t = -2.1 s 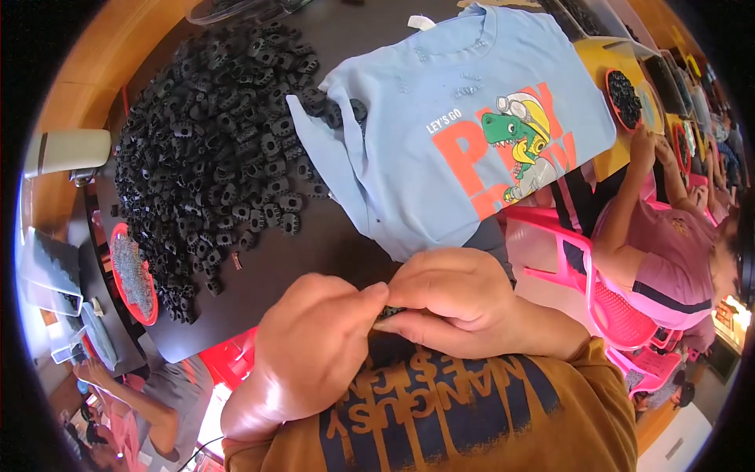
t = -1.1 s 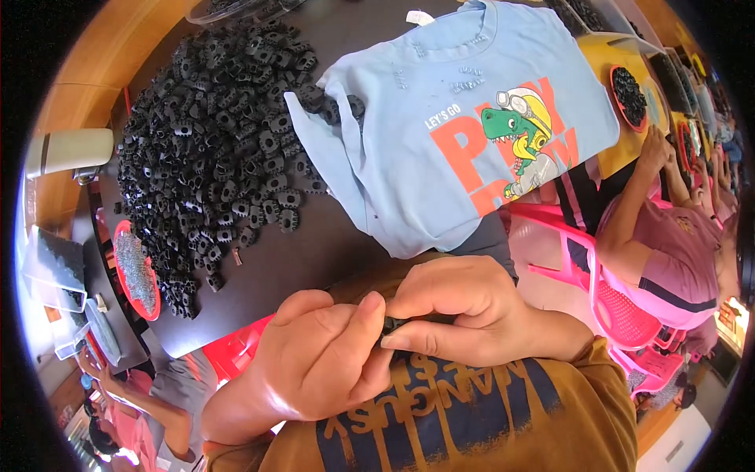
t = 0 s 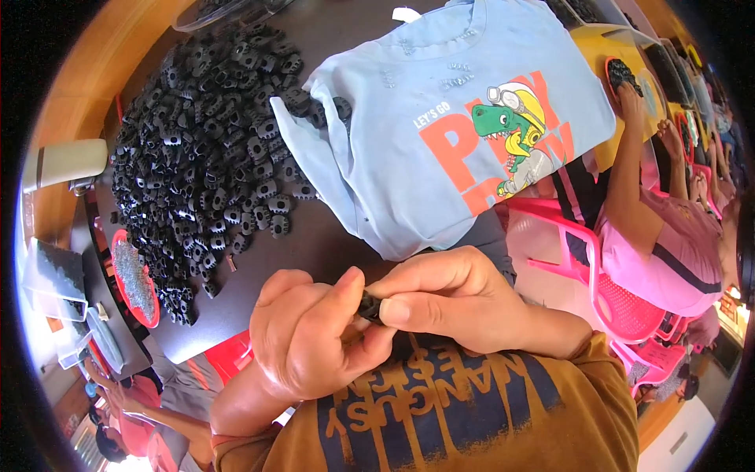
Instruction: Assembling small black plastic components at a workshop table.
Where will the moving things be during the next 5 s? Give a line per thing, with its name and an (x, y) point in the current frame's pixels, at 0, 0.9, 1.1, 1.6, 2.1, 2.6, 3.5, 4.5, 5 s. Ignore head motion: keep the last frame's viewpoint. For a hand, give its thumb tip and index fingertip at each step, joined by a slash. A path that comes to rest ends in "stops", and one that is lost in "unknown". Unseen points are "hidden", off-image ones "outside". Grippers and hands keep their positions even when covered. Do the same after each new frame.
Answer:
black plastic cord-lock housing: (370, 308) (386, 295) (394, 296) (393, 266) outside hidden hidden hidden hidden
black plastic cord-lock housing: hidden hidden hidden hidden hidden hidden (340, 290) (451, 199) (427, 232)
small metal spring: hidden hidden hidden hidden hidden hidden hidden (385, 80) (380, 245)
left hand: (373, 307)/(357, 274) (379, 295)/(375, 266) (379, 293)/(375, 277) (399, 269)/(376, 246) (209, 3)/outside (172, 251)/(169, 236) (329, 299)/(320, 274) (383, 91)/(386, 74) (369, 266)/(385, 225)
right hand: (390, 309)/(366, 310) (408, 280)/(369, 277) (416, 284)/(372, 280) (409, 255)/(380, 257) (423, 249)/(384, 239) (403, 273)/(372, 261) (353, 297)/(336, 261) (444, 219)/(452, 186) (442, 236)/(415, 200)

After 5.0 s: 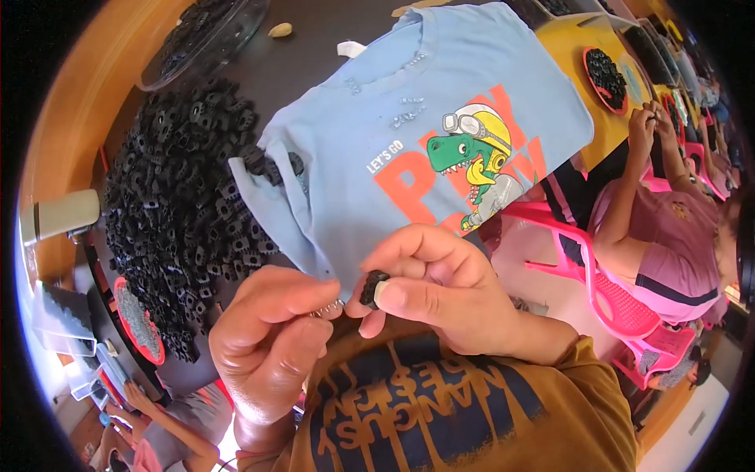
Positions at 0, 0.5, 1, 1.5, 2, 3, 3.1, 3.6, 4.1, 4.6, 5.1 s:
black plastic cord-lock housing: (374, 289) (352, 321) (338, 333) (326, 342) (341, 278) (343, 280) (343, 282) (313, 332) (300, 365) (319, 352) (320, 356)
small metal spring: (327, 308) (344, 331) hidden hidden hidden hidden hidden hidden hidden hidden hidden
black plastic plunger: hidden hidden hidden hidden hidden hidden hidden (194, 331) (266, 372) (289, 356) (305, 353)
left hand: (320, 327)/(328, 291) (332, 342)/(334, 322) (339, 341)/(336, 309) (320, 349)/(294, 317) (217, 350)/(196, 340) (200, 337)/(185, 329) (195, 335)/(181, 325) (196, 331)/(187, 328) (274, 379)/(255, 362) (281, 365)/(272, 347) (299, 356)/(288, 341)
right hand: (388, 293)/(361, 257) (374, 310)/(355, 306) (372, 328)/(344, 306) (338, 349)/(314, 331) (346, 295)/(336, 269) (349, 294)/(336, 270) (348, 295)/(335, 274) (323, 347)/(303, 327) (314, 375)/(290, 359) (330, 362)/(311, 344) (330, 364)/(317, 347)

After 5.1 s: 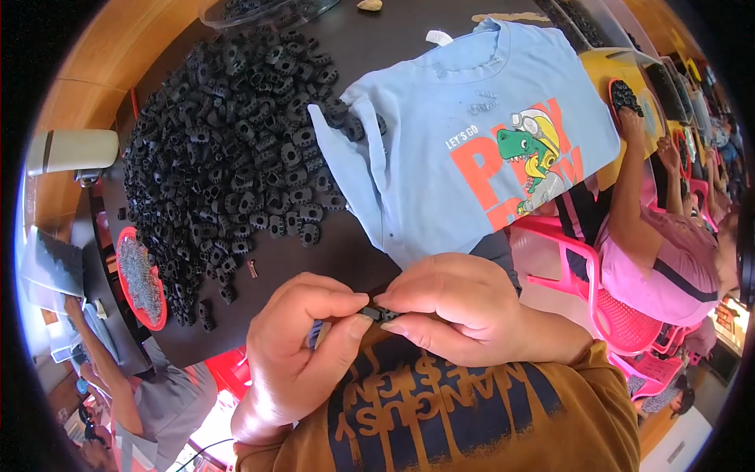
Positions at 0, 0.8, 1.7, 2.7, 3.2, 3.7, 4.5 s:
black plastic cord-lock housing: (388, 315) (403, 290) (392, 302) hidden hidden hidden hidden
black plastic plunger: (369, 313) (395, 290) hidden hidden hidden hidden hidden
left hand: (359, 317)/(354, 297) (384, 302)/(388, 281) (395, 297)/(385, 282) (373, 113)/(384, 45) (353, 245)/(356, 221) (240, 301)/(226, 291) (232, 291)/(224, 280)
right hand: (394, 325)/(390, 304) (407, 307)/(405, 288) (408, 291)/(385, 294) (450, 259)/(443, 243) (456, 260)/(448, 243) (459, 253)/(451, 239) (419, 292)/(407, 277)

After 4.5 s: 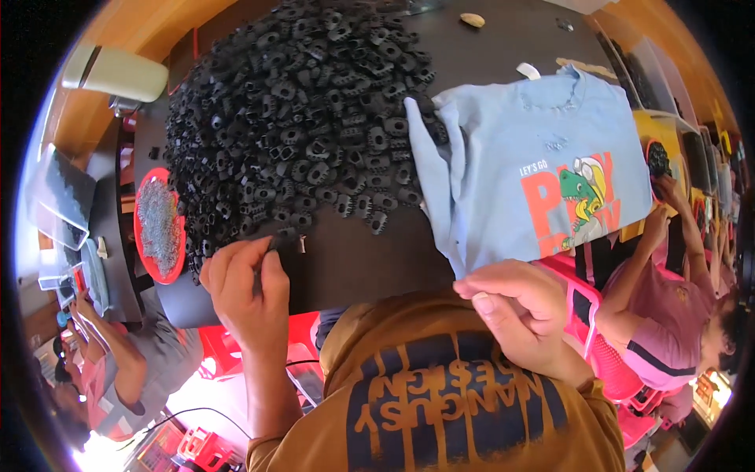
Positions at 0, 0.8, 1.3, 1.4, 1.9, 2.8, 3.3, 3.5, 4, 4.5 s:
black plastic cord-lock housing: (282, 238) (506, 284) (534, 255) (534, 234) (529, 244) (555, 244) (542, 257) (530, 264) (515, 279) (506, 271)
small metal spring: hidden hidden hidden hidden hidden (522, 229) (502, 261) (496, 259) (512, 275) hidden
left hand: (272, 260)/(267, 247) (482, 297)/(487, 281) (506, 232)/(517, 226) (519, 190)/(533, 184) (513, 151)/(522, 144) (510, 229)/(519, 225) (489, 263)/(513, 244) (480, 266)/(501, 248) (493, 275)/(510, 262) (464, 309)/(489, 255)
right hand: (476, 299)/(472, 283) (519, 298)/(521, 268) (530, 269)/(540, 240) (531, 253)/(540, 228) (528, 253)/(537, 226) (555, 258)/(560, 232) (543, 270)/(543, 243) (533, 277)/(528, 254) (514, 291)/(514, 264) (494, 284)/(494, 259)

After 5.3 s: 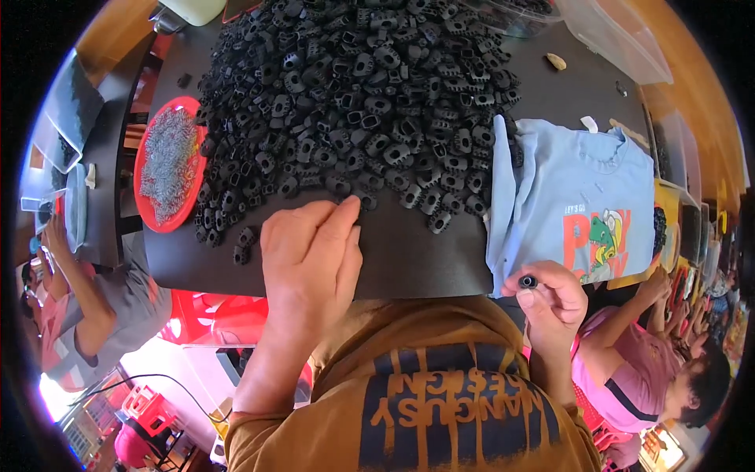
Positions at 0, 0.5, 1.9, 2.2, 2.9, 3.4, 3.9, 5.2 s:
black plastic cord-lock housing: (527, 282) (532, 281) (514, 318) (516, 323) (509, 323) (508, 324) (510, 327) (515, 305)
black plastic plunger: hidden hidden (451, 302) (466, 305) (499, 311) (504, 314) (504, 324) hidden
left hand: (347, 234)/(353, 205) (272, 240)/(265, 215) (429, 304)/(441, 287) (482, 308)/(512, 294) (488, 312)/(507, 295) (494, 313)/(504, 298) (488, 325)/(507, 312) (500, 310)/(529, 289)
right hand: (520, 296)/(525, 271) (522, 293)/(529, 271) (512, 332)/(517, 304) (513, 337)/(517, 309) (506, 337)/(509, 309) (502, 338)/(510, 312) (505, 342)/(514, 317) (520, 315)/(508, 306)

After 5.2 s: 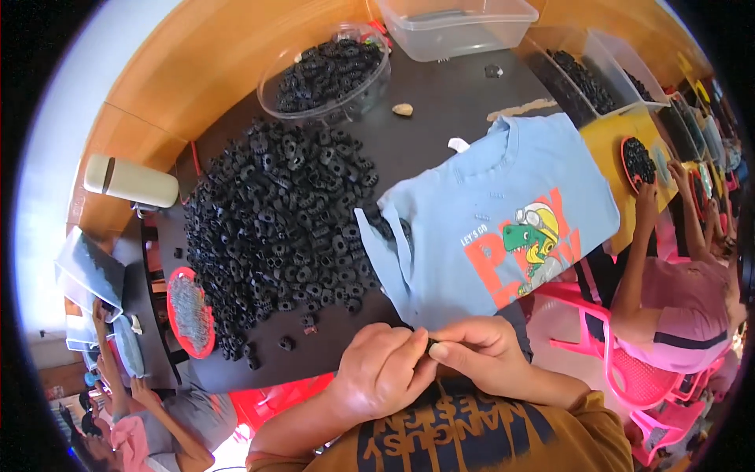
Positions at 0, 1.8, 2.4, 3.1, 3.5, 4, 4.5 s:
black plastic cord-lock housing: (309, 320) (309, 320) (309, 320) (308, 312) (371, 343) (476, 321) (514, 299)
right hand: (437, 351)/(426, 346) (420, 368)/(409, 357) (397, 375)/(383, 365) (398, 371)/(384, 362) (397, 359)/(390, 333) (471, 332)/(464, 318) (525, 294)/(495, 299)

